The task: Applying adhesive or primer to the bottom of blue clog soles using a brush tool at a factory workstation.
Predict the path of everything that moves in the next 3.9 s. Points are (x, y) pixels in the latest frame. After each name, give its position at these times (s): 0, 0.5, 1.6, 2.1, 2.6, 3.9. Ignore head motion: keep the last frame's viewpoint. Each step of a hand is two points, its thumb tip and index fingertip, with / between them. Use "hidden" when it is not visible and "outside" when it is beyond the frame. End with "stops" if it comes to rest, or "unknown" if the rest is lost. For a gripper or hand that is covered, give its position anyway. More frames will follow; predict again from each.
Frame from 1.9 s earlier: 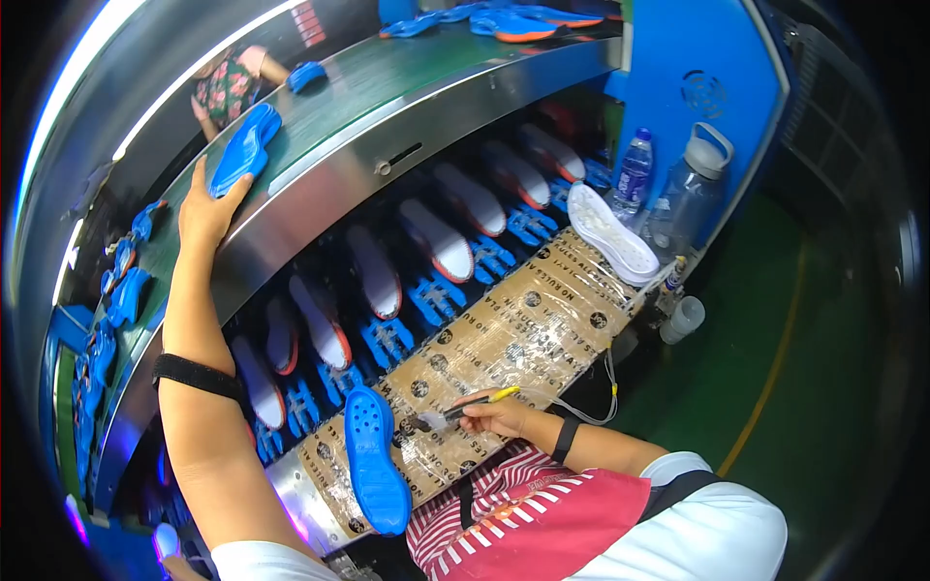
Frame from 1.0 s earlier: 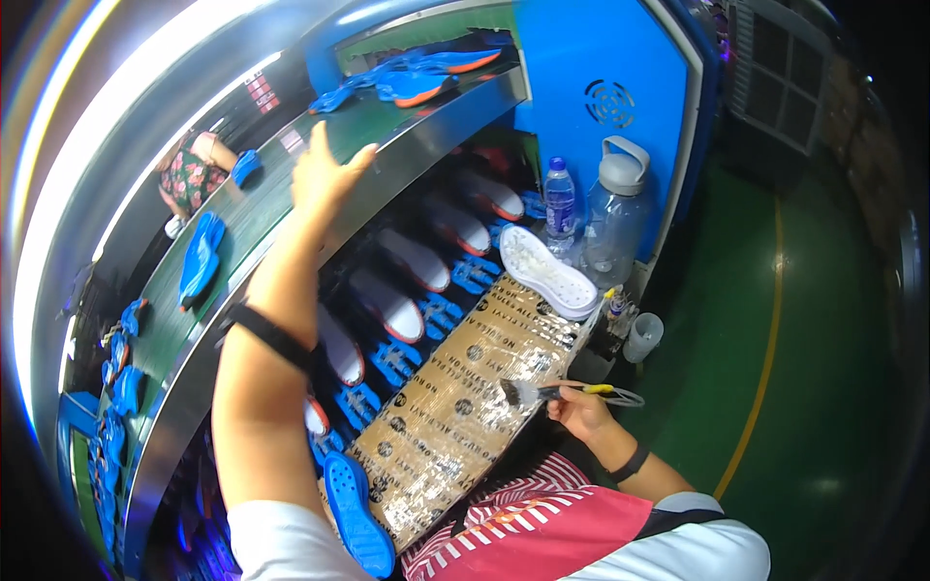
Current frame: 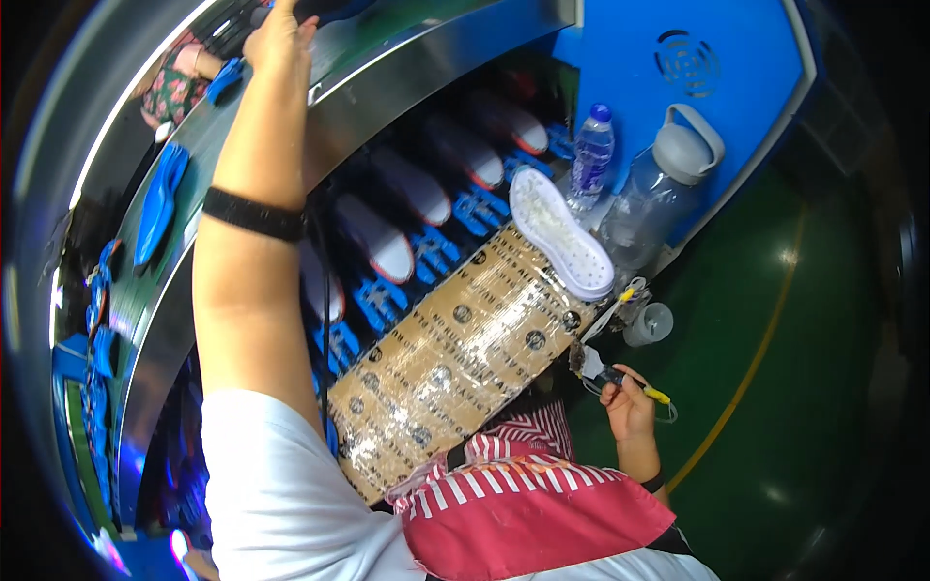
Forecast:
glue brush with yellow-taped handle and hose: (616, 378) (588, 394) (589, 410) (618, 410) (697, 389) (688, 370)
blue sole with orange trim: (317, 6) (243, 100) (251, 79) (254, 87) stops
left hand: outside/(284, 10) (239, 132)/(171, 133) (264, 100)/(210, 92) (370, 1)/outside outside outside
right hand: (627, 378)/(616, 365) (596, 394)/(586, 382) (599, 411)/(592, 400) (627, 411)/(621, 399) (707, 395)/(702, 385) (697, 375)/(692, 365)

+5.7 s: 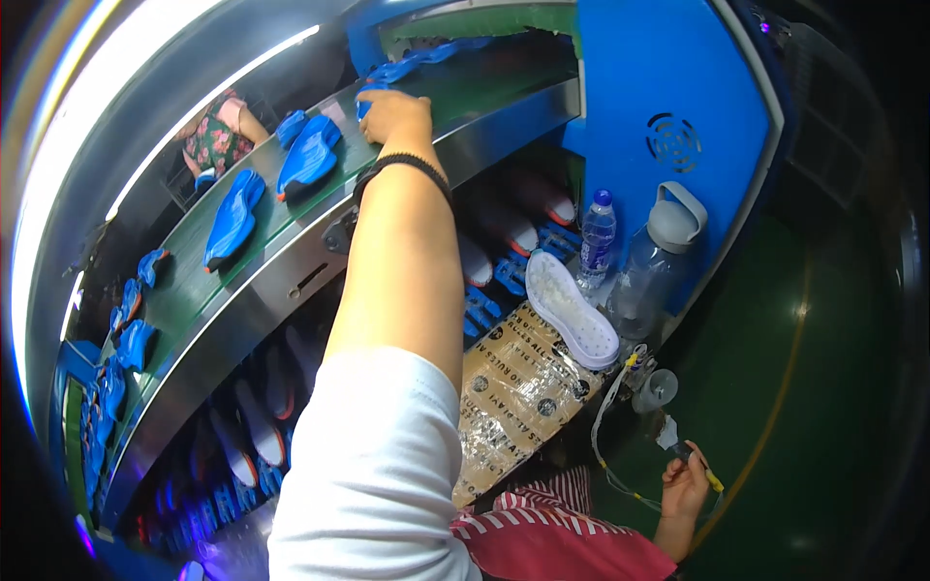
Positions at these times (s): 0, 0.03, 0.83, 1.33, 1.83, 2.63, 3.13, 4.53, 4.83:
glue brush with yellow-taped handle and hose: (684, 453) (684, 452) (513, 446) (462, 475) (452, 477) (485, 469) (505, 473) (489, 479) (493, 479)
blue sole with orange trim: (369, 99) (368, 106) hidden hidden hidden (353, 114) stops
blue sole with orange trim: hidden hidden (328, 520) (328, 520) (328, 516) (222, 399) (199, 258) stops
blue sole with orange trim: (134, 344) (134, 344) (134, 344) (134, 344) (134, 344) (134, 344) (134, 344) (133, 386) (150, 391)
left hand: (423, 101)/(356, 97) (421, 100)/(354, 98) (243, 513)/(223, 501) (317, 570)/(327, 565) (318, 559)/(332, 543) (193, 462)/(246, 414) (186, 353)/(194, 329) (108, 433)/(106, 421) (138, 442)/(149, 392)
right hand: (696, 454)/(688, 442) (695, 452)/(687, 439) (525, 445)/(513, 433) (467, 476)/(461, 461) (457, 478)/(452, 466) (489, 470)/(483, 458) (510, 474)/(503, 460) (496, 481)/(489, 471) (495, 481)/(487, 469)

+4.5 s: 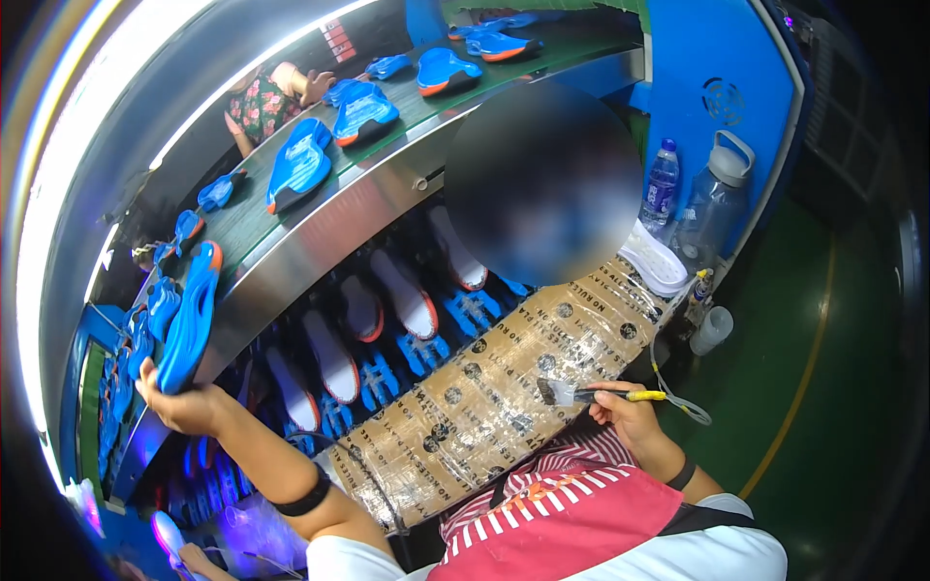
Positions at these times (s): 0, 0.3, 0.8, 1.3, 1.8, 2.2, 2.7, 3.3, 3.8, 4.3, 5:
glue brush with yellow-taped handle and hose: (593, 395) (598, 393) (594, 379) (497, 421) (504, 472) (499, 490) (504, 483) (504, 483) (510, 488) (526, 457) (525, 430)
blue sole with orange trim: (189, 317) (218, 316) (390, 390) (479, 395) (439, 404) (410, 414) (401, 399) (485, 429) (475, 447) (421, 404) (459, 446)
left hand: (150, 376)/(147, 362) (194, 380)/(216, 318) (378, 419)/(425, 378) (472, 439)/(508, 416) (444, 446)/(481, 402) (415, 435)/(463, 402) (381, 436)/(434, 392) (467, 421)/(483, 423) (465, 429)/(470, 432) (411, 420)/(432, 413) (418, 465)/(476, 443)
right hand: (601, 395)/(590, 388) (602, 394)/(590, 386) (600, 384)/(587, 368) (493, 426)/(483, 406) (492, 464)/(479, 448) (487, 495)/(473, 481) (501, 491)/(483, 479) (506, 491)/(485, 491) (516, 488)/(494, 487) (523, 470)/(508, 460) (516, 438)/(506, 422)

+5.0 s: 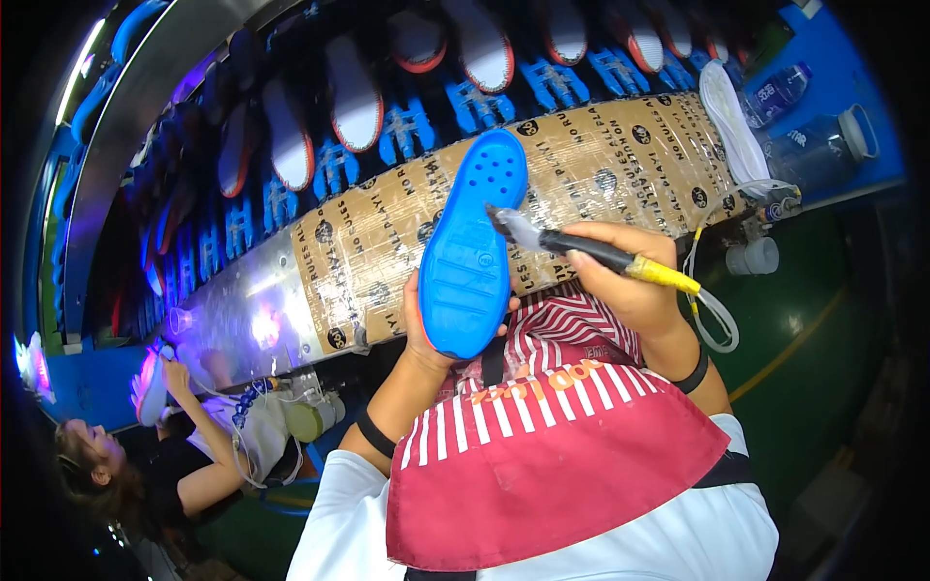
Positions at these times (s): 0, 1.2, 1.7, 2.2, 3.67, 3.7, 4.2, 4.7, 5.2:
glue brush with yellow-taped handle and hose: (589, 251) (484, 293) (509, 331) (537, 325) (534, 308) (536, 299) (536, 285) (624, 235) (629, 242)
blue sole with orange trim: (471, 247) (446, 172) (397, 161) (389, 164) (496, 242) (496, 246) (461, 243) (409, 160) hidden
left hand: (405, 261)/(489, 251) (385, 242)/(464, 188) (349, 238)/(446, 172) (320, 253)/(426, 163) (427, 220)/(465, 212) (426, 226)/(466, 214) (394, 252)/(457, 235) (333, 260)/(412, 188) outside
right hand: (573, 258)/(565, 229) (479, 294)/(468, 265) (494, 345)/(478, 318) (520, 350)/(497, 322) (523, 329)/(513, 301) (523, 320)/(514, 294) (525, 294)/(518, 264) (612, 246)/(616, 218) (620, 249)/(621, 226)

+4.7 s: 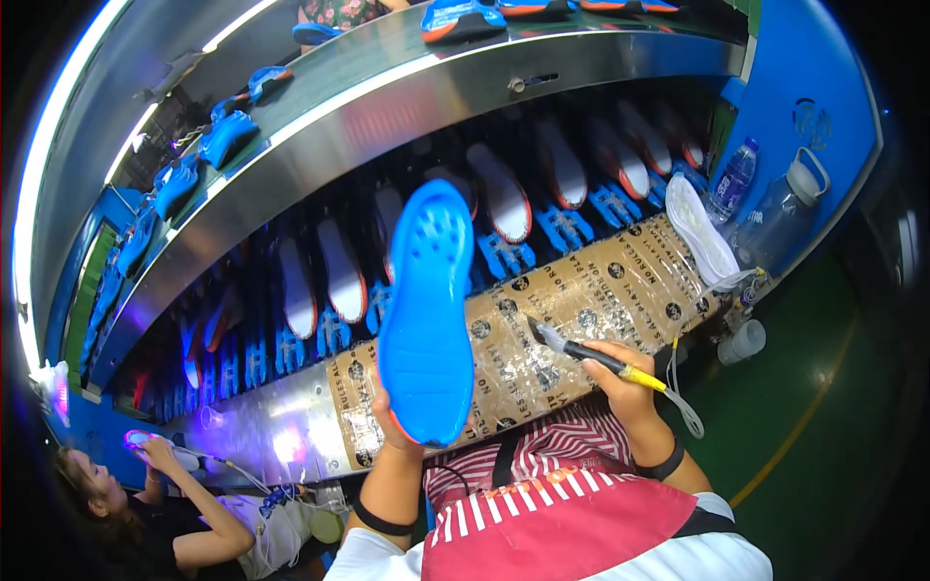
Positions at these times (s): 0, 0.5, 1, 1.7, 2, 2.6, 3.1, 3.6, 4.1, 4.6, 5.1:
glue brush with yellow-taped handle and hose: (593, 356) (603, 361) (598, 368) (598, 375) (619, 366) (519, 410) (528, 429) (513, 446) (522, 445) (507, 453) (530, 433)
blue sole with orange trim: (427, 315) (366, 53) (366, 53) (366, 53) (366, 53) hidden hidden hidden hidden hidden hidden
blue sole with orange trim: (227, 138) (227, 138) (234, 133) (287, 219) (425, 311) (504, 364) (461, 354) (423, 336) (497, 334) (514, 390) (488, 385)
left hand: (374, 380)/(431, 334) (314, 113)/(357, 109) (236, 148)/(212, 138) (233, 245)/(304, 193) (378, 310)/(450, 288) (477, 383)/(520, 375) (440, 364)/(503, 348) (410, 357)/(463, 327) (455, 332)/(485, 333) (516, 362)/(513, 376) (479, 355)/(478, 374)
right hand: (584, 366)/(585, 344) (595, 368)/(595, 350) (591, 377)/(591, 359) (590, 384)/(590, 366) (613, 373)/(607, 357) (515, 405)/(513, 384) (511, 436)/(503, 416) (506, 454)/(495, 435) (516, 462)/(500, 447) (515, 460)/(493, 450) (525, 452)/(511, 438)

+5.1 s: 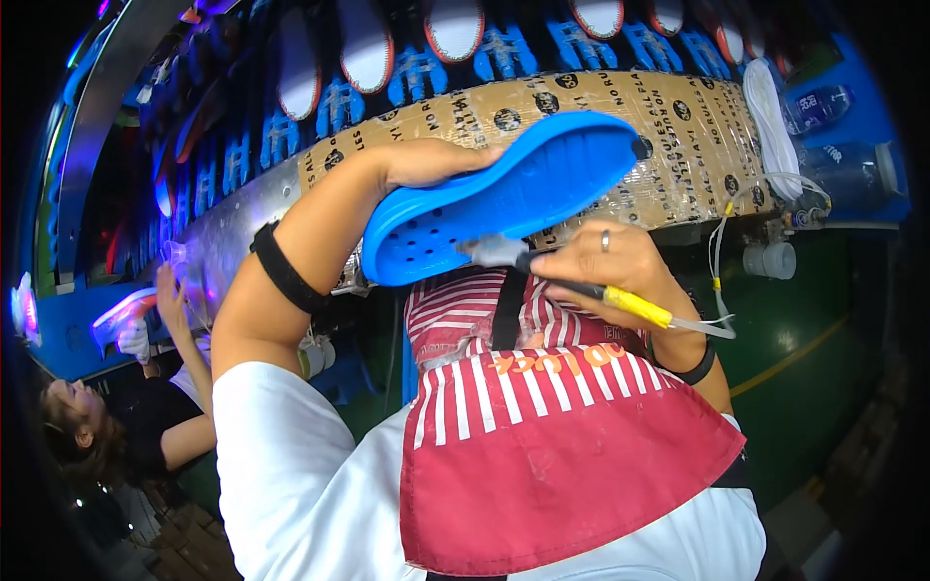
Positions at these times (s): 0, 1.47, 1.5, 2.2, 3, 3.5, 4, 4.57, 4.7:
glue brush with yellow-taped handle and hose: (567, 279) (530, 188) (524, 198) (511, 248) (539, 263) (559, 286) (544, 274) (561, 279) (556, 244)
blue sole with orange trim: (503, 199) (523, 153) (520, 143) (487, 101) (456, 79) (516, 107) (553, 180) (518, 189) (526, 190)
left hand: (506, 154)/(494, 182) (451, 188)/(522, 161) (452, 187)/(518, 161) (419, 166)/(511, 132) (373, 137)/(475, 91) (369, 137)/(442, 96) (474, 123)/(511, 144) (451, 138)/(486, 157) (453, 157)/(491, 168)
right hand: (553, 303)/(541, 281) (550, 156)/(554, 130) (538, 170)/(540, 144) (499, 244)/(497, 210) (522, 282)/(516, 241) (545, 302)/(531, 273) (541, 295)/(524, 272) (544, 301)/(539, 266) (542, 264)/(537, 233)

